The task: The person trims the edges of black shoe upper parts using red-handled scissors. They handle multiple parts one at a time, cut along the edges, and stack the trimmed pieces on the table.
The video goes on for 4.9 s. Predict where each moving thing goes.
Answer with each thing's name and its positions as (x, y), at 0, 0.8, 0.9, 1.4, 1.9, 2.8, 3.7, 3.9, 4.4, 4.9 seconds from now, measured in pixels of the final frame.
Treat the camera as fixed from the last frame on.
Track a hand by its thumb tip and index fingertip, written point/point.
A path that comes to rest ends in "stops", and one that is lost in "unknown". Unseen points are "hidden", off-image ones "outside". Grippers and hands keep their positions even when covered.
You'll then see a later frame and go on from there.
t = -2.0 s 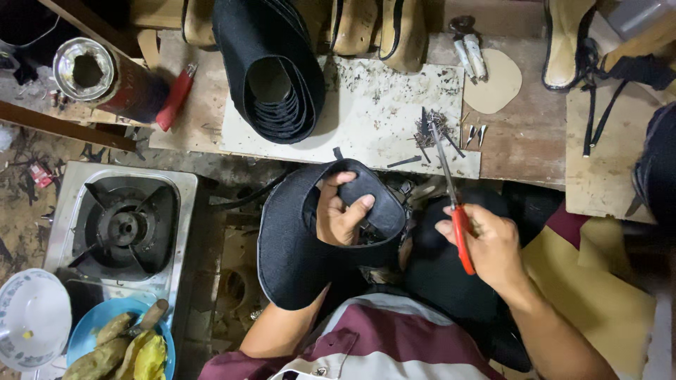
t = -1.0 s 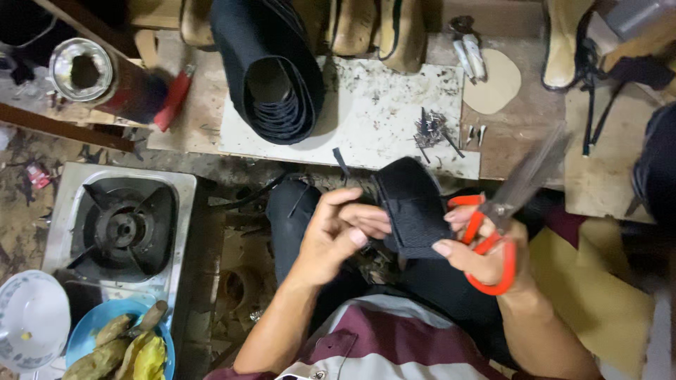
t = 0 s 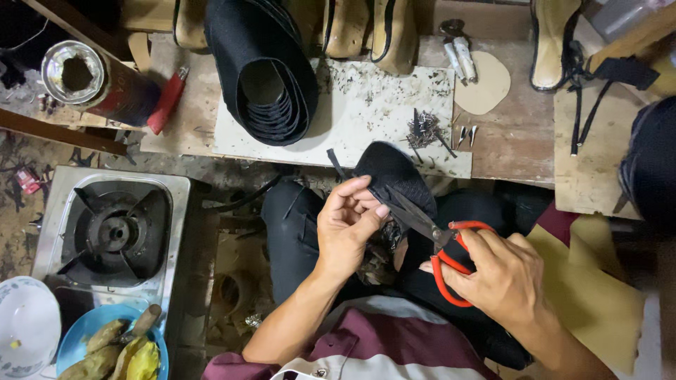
red-handled scissors: (439, 239) (440, 230) (440, 230) (470, 212) (452, 213) (508, 126) stops
black shoe upper: (393, 185) (389, 180) (388, 181) (386, 184) (273, 71) (261, 73) hidden hidden hidden hidden
stack of black shoe uppers: (262, 71) (262, 71) (262, 71) (262, 71) (262, 71) (262, 71) (248, 66) (248, 66) (349, 158) (379, 195)
left hand: (381, 210)/(368, 182) (390, 212)/(372, 178) (390, 212)/(370, 177) (370, 212)/(359, 183) (300, 174)/(309, 157) (281, 154)/(261, 132) (245, 133)/(230, 120) (250, 146)/(233, 129) (349, 214)/(345, 184) (354, 246)/(355, 224)
right hand: (430, 266)/(459, 233) (429, 259)/(460, 224) (430, 258)/(460, 226) (457, 238)/(473, 222) (446, 237)/(453, 225) (505, 138)/(528, 128) (277, 151)/(259, 98) (293, 145)/(278, 107) (381, 255)/(387, 219) (415, 237)/(434, 195)

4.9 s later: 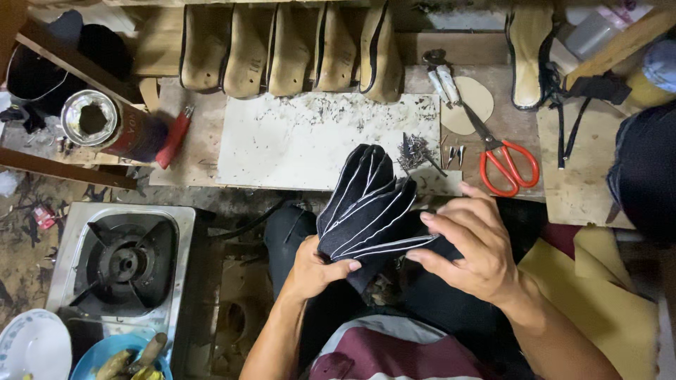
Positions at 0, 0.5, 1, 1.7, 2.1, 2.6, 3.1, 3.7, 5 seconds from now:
stack of black shoe uppers: (370, 216) (386, 227) (383, 222) (389, 232) (345, 207) (368, 190) (570, 292) outside outside
left hand: (355, 267)/(354, 245) (358, 275)/(361, 253) (353, 270)/(356, 248) (359, 274)/(364, 251) (336, 251)/(333, 220) (338, 247)/(351, 222) (371, 263)/(399, 247) (376, 269)/(391, 258) (424, 340)/(429, 328)
right hand: (411, 255)/(425, 214) (415, 267)/(428, 235) (413, 258)/(431, 234) (413, 263)/(432, 243) (400, 291)/(419, 260) (375, 315)/(390, 265) (474, 356)/(539, 344) outside (477, 315)/(485, 328)

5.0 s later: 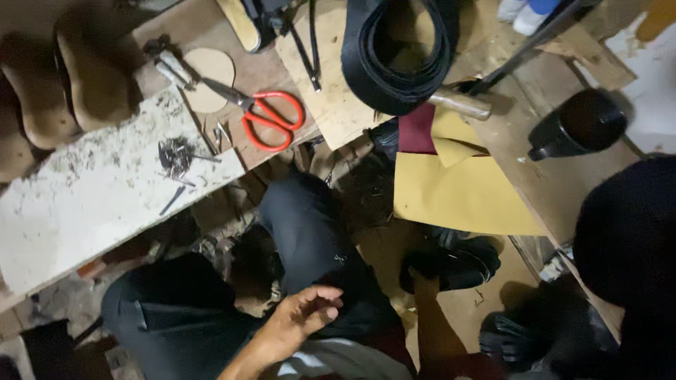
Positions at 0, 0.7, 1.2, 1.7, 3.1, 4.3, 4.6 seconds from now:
stack of black shoe uppers: (523, 338) (470, 307) (251, 206) (216, 221) (166, 251) (127, 88) (157, 65)
left hand: (333, 313)/(339, 297) (331, 286)/(339, 267) (222, 307)/(205, 218) (231, 292)/(196, 252) (210, 306)/(182, 282) (168, 261)/(147, 219) (211, 267)/(207, 235)
right hand: (399, 251)/(419, 255) (497, 355)/(489, 318) (296, 293)/(288, 278) (265, 293)/(257, 266) (196, 268)/(192, 230) (216, 180)/(176, 133) (216, 140)/(184, 94)

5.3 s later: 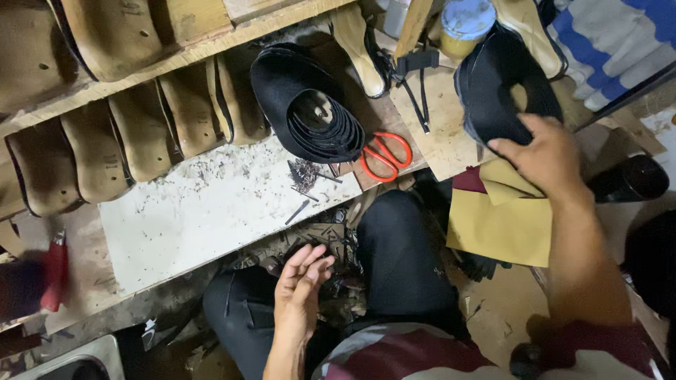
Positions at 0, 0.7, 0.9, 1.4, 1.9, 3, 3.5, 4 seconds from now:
stack of white-edged black shoe uppers: (507, 93) (505, 127) (463, 148) (401, 201) (391, 209) (379, 225) (549, 59) (517, 63)
left hand: (313, 270)/(310, 248) (322, 269)/(319, 247) (322, 267)/(319, 246) (338, 254)/(339, 231) (335, 253)/(344, 229) (334, 272)/(346, 249) (327, 282)/(331, 260) (319, 296)/(320, 274)
right hand: (494, 141)/(526, 113) (540, 214)/(534, 183) (544, 206)/(502, 206) (485, 205)/(446, 220) (469, 214)/(443, 228) (476, 220)/(470, 222) (541, 113)/(562, 102) (495, 123)/(511, 104)

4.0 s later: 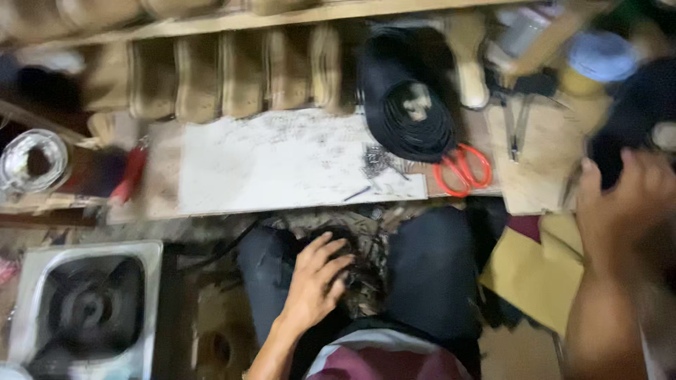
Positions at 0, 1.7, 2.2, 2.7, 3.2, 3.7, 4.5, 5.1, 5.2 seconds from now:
red-handled scissors: (456, 166) hidden hidden hidden (471, 167) (478, 150) (469, 168) (473, 175) (473, 175)
black shoe upper: hidden outside outside outside outside (291, 264) (292, 272) (312, 263) (313, 264)
black shoe upper: hidden hidden hidden hidden hidden (264, 254) (262, 268) (282, 250) (282, 258)
left hand: (344, 279)/(353, 259) outside outside outside outside (302, 327)/(308, 294) (323, 323)/(321, 300) (260, 305)/(268, 278) (280, 295)/(293, 267)

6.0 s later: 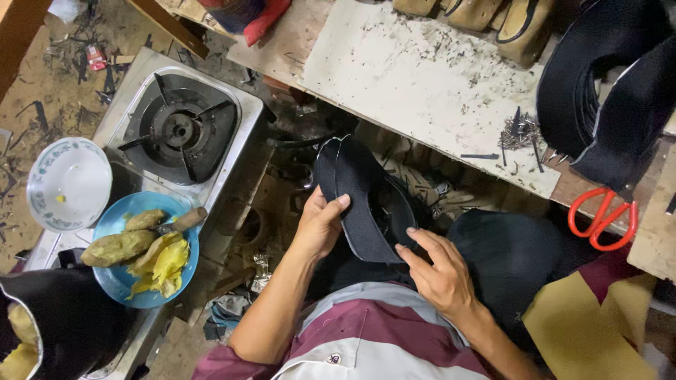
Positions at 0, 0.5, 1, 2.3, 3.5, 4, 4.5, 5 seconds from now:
black shoe upper: (375, 203) (357, 211) (347, 205) (340, 197) (419, 116) (431, 88) stops
black shoe upper: (333, 174) (317, 179) (316, 182) (313, 171) (314, 168) (347, 178) (394, 153) (430, 145)
left hand: (346, 199)/(348, 176) (301, 187)/(323, 180) (307, 194)/(316, 183) (297, 191)/(302, 172) (301, 190)/(302, 184) (333, 159)/(359, 155) (369, 150)/(373, 153) (362, 141)/(394, 118)
right hand: (413, 260)/(401, 245) (403, 259)/(396, 251) (389, 251)/(375, 247) (389, 243)/(376, 230) (466, 176)/(462, 160) (411, 208)/(420, 170) (434, 221)/(445, 185) (512, 182)/(504, 157)

